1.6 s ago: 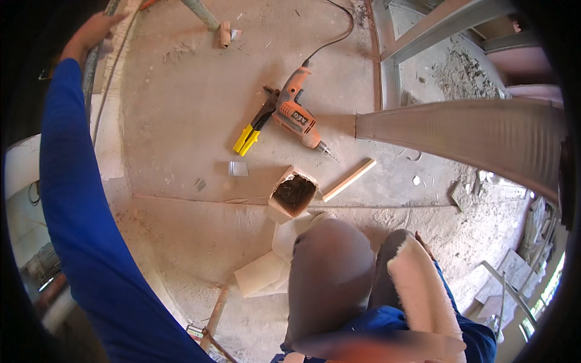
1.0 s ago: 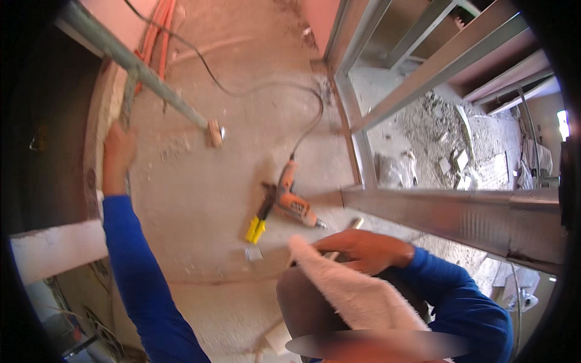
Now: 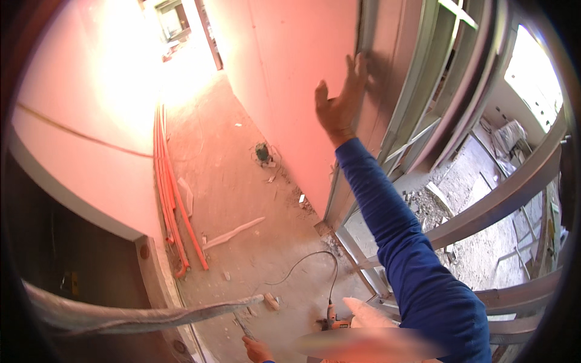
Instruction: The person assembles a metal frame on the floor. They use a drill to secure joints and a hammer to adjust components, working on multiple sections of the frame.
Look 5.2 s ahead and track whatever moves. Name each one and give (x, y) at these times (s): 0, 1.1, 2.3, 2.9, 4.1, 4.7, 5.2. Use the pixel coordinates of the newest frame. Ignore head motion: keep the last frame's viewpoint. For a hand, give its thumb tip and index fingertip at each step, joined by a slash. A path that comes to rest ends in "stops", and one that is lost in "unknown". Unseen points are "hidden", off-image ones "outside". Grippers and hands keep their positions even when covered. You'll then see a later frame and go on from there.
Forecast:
left hand: (255, 339)/(247, 339) (268, 312)/(265, 313) (275, 260)/(273, 254) (253, 183)/(257, 182) (240, 171)/(243, 170) (253, 170)/(256, 163) (354, 243)/(350, 239)
right hand: (325, 80)/(349, 55) (427, 52)/(437, 46) (372, 75)/(411, 68) (369, 67)/(410, 67) (227, 262)/(226, 268) (261, 274)/(251, 278) (283, 288)/(275, 303)

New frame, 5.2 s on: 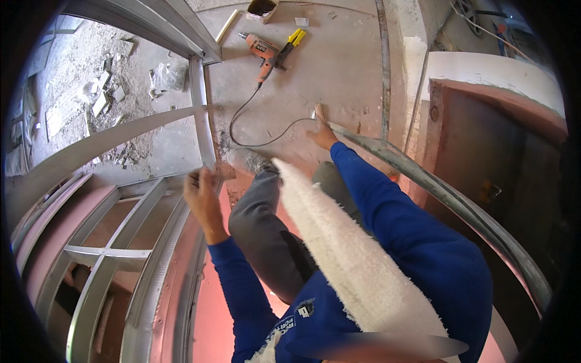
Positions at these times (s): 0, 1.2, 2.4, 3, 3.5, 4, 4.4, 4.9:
locking C-clamp pliers: hidden (199, 68) (220, 83) (238, 90) (233, 85) (228, 91) (222, 86) (215, 96)
left hand: (204, 168)/(207, 173) (152, 113)/(126, 128) (153, 116)/(127, 123) (171, 113)/(158, 124) (175, 109)/(154, 123) (175, 110)/(168, 120) (175, 110)/(169, 120) (179, 111)/(174, 116)
right hand: (305, 131)/(320, 115) (194, 84)/(197, 80) (212, 76)/(213, 69) (248, 89)/(243, 79) (241, 89)/(239, 77) (241, 89)/(234, 80) (225, 87)/(231, 88) (212, 100)/(220, 98)

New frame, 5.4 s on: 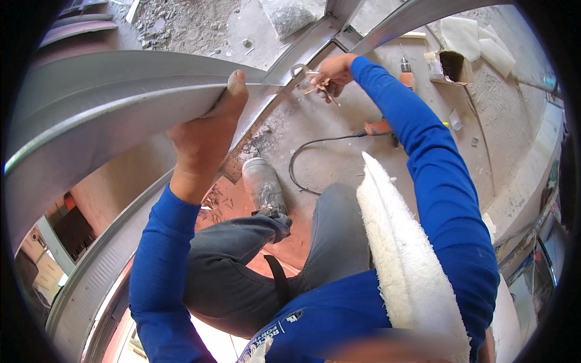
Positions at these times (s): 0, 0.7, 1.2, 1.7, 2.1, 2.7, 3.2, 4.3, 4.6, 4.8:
orange corded electric drill: (406, 82) (406, 82) (406, 82) (406, 82) (406, 82) (406, 82) (406, 82) (401, 101) (402, 90) (396, 113)
locking C-clamp pliers: (314, 82) (301, 80) (301, 75) (300, 78) (298, 79) (296, 82) (296, 83) (300, 75) stops
left hand: (237, 87)/(228, 77) (251, 88)/(238, 79) (243, 95)/(237, 73) (239, 86)/(227, 70) (247, 85)/(235, 79) (253, 101)/(238, 85) (243, 104)/(232, 83) (220, 58)/(195, 54) (231, 86)/(197, 77) (251, 114)/(233, 106)
right hand: (311, 82)/(319, 91) (300, 84)/(310, 86) (302, 77)/(314, 79) (300, 82)/(313, 84) (302, 85)/(313, 82) (304, 87)/(314, 84) (311, 90)/(317, 78) (399, 108)/(400, 118) (399, 95)/(393, 96) (386, 123)/(386, 119)

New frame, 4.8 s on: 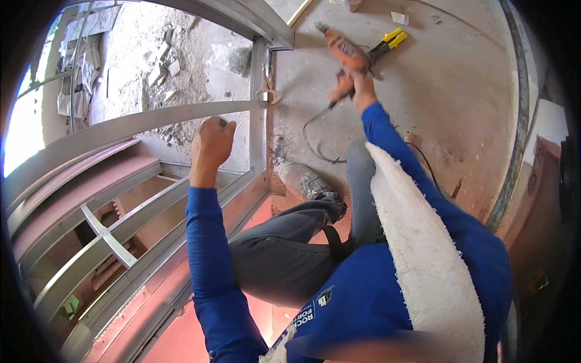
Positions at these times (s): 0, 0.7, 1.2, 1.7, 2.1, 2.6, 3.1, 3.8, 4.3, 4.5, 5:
orange corded electric drill: (347, 54) (318, 121) (319, 114) (321, 108) (320, 109) (320, 110) (319, 110) (313, 111) stops
left hand: (233, 123)/(224, 127) (256, 99)/(253, 101) (253, 106)/(252, 106) (253, 105)/(250, 107) (254, 105)/(249, 109) (253, 106)/(250, 109) (254, 106)/(250, 109) (254, 107)/(250, 110) (255, 106)/(252, 109) (256, 105)/(253, 108) (259, 105)/(257, 108)
right hand: (346, 67)/(346, 65) (321, 133)/(321, 129) (319, 130)/(322, 124) (320, 125)/(323, 118) (319, 128)/(322, 120) (318, 129)/(321, 123) (319, 127)/(322, 121) (314, 128)/(316, 120) (310, 126)/(313, 121) (313, 124)/(313, 123) (315, 125)/(316, 123)

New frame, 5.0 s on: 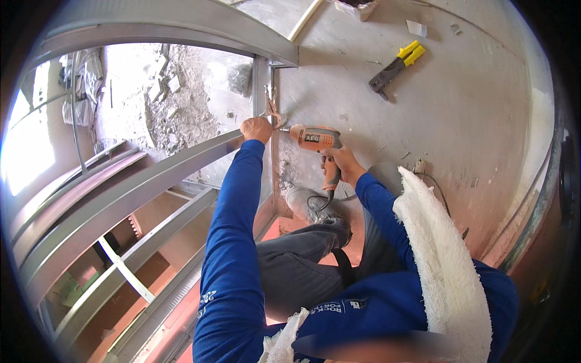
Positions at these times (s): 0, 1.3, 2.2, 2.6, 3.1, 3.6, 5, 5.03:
orange corded electric drill: (317, 140) (367, 101) (372, 98) (373, 93) (374, 70) stops
left hand: (263, 126)/(262, 128) (299, 106)/(292, 100) (316, 170)/(317, 170) (300, 160)/(300, 160) (281, 156)/(283, 153) (267, 168)/(267, 169) (292, 168)/(291, 170) (291, 169)/(291, 171)
right hand: (322, 152)/(323, 149) (382, 94)/(396, 105) (373, 110)/(397, 97) (369, 108)/(398, 103) (375, 150)/(371, 141) (415, 123)/(415, 120) (237, 72)/(241, 71) (238, 72)/(241, 71)

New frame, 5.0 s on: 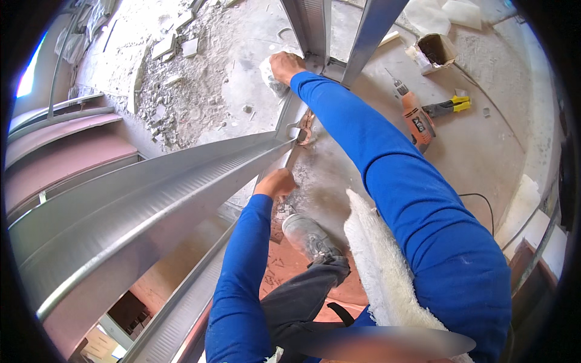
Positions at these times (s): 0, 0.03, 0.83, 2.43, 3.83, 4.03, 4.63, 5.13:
yellow-handled rivet gun: (445, 107) (445, 107) (445, 107) (417, 122) (333, 299) (332, 294) (327, 219) (310, 180)
left hand: (291, 186)/(288, 188) (291, 187)/(288, 189) (294, 174)/(294, 175) (284, 259)/(278, 230) (287, 264)/(290, 236) (299, 240)/(288, 213) (311, 233)/(292, 236) (294, 193)/(284, 192)
right hand: (275, 62)/(277, 62) (275, 62)/(277, 62) (290, 70)/(297, 62) (405, 122)/(413, 107) (345, 261)/(324, 249) (338, 258)/(319, 250) (327, 195)/(312, 186) (306, 161)/(306, 165)

